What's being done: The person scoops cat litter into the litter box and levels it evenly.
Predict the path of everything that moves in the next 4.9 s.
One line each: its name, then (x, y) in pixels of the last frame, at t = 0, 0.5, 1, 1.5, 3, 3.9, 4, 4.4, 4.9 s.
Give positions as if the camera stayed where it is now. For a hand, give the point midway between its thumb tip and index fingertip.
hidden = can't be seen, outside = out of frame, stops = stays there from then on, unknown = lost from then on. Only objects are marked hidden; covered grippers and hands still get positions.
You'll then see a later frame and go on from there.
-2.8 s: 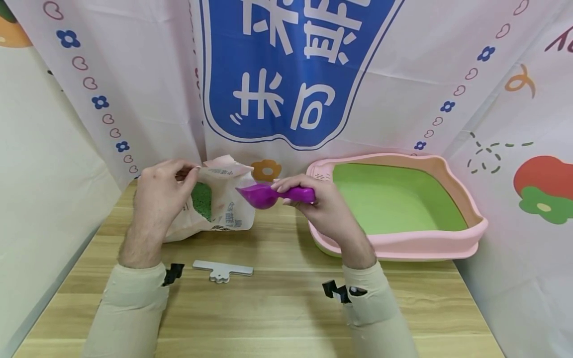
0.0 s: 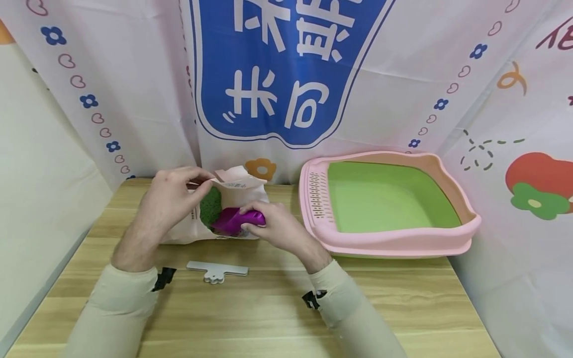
purple plastic scoop: (239, 221) (235, 218) (236, 215) (237, 213) (227, 206) (226, 201) (226, 201) (229, 201) (241, 193)
left hand: (205, 180) (208, 181) (211, 180) (210, 179) (207, 177) (203, 173) (203, 173) (203, 173) (199, 170)
right hand: (234, 220) (230, 217) (231, 214) (240, 217) (227, 210) (231, 203) (231, 205) (237, 204) (252, 197)

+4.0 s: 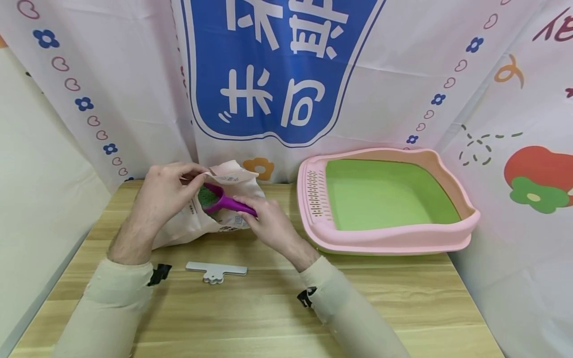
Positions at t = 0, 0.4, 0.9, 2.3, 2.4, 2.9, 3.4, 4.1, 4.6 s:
purple plastic scoop: (223, 201) (226, 201) (237, 193) (266, 195) (269, 195) (286, 191) (307, 185) (337, 176) (356, 175)
left hand: (199, 174) (199, 174) (195, 171) (188, 166) stops
right hand: (228, 205) (233, 204) (248, 196) (281, 200) (284, 200) (302, 199) (322, 193) (350, 183) (367, 183)

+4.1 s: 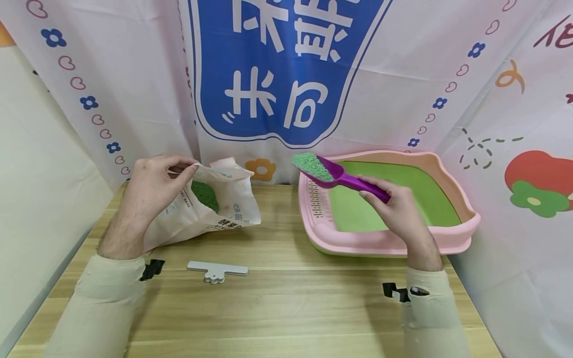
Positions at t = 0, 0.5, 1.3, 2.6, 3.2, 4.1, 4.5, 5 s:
purple plastic scoop: (339, 177) (358, 176) (372, 180) (375, 186) (378, 189) (384, 191) (387, 191) (393, 191)
right hand: (352, 185) (369, 185) (381, 187) (381, 189) (381, 191) (387, 192) (390, 193) (395, 193)

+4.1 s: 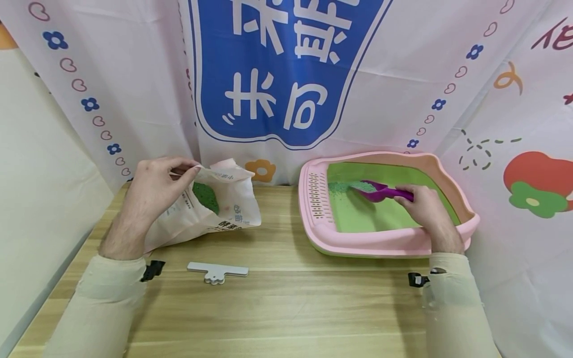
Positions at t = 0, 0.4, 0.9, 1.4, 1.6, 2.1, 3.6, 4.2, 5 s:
purple plastic scoop: (383, 192) (387, 192) (393, 192) (396, 191) (396, 190) (399, 189) (388, 188) (381, 185) (385, 184)
right hand: (386, 193) (390, 194) (394, 193) (396, 193) (396, 193) (399, 192) (391, 193) (385, 190) (386, 189)

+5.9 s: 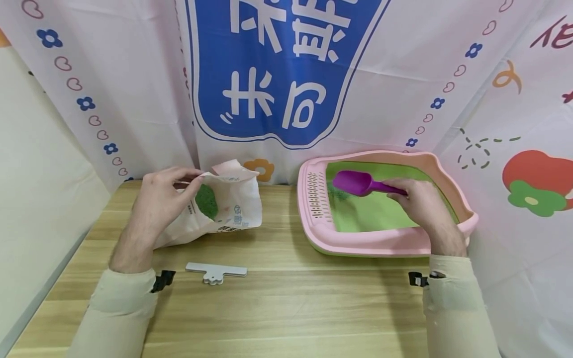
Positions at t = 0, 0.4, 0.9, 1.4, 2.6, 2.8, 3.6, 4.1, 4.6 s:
purple plastic scoop: (368, 184) (364, 181) (353, 178) (338, 180) (306, 185) (302, 187) (278, 198) (265, 202) (254, 204)
right hand: (376, 189) (373, 187) (363, 185) (349, 187) (323, 193) (319, 194) (292, 202) (276, 206) (262, 207)

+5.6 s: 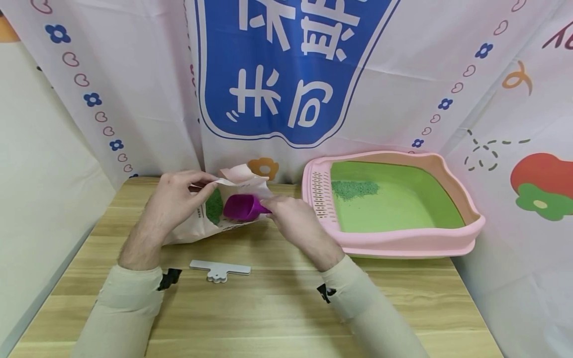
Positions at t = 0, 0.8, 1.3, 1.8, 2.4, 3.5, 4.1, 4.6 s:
purple plastic scoop: (249, 208) (238, 209) (233, 207) (229, 207) (227, 209) (224, 206) (224, 201) (225, 199)
right hand: (255, 211) (249, 212) (241, 211) (231, 212) (226, 208) (221, 209) (222, 202) (226, 200)

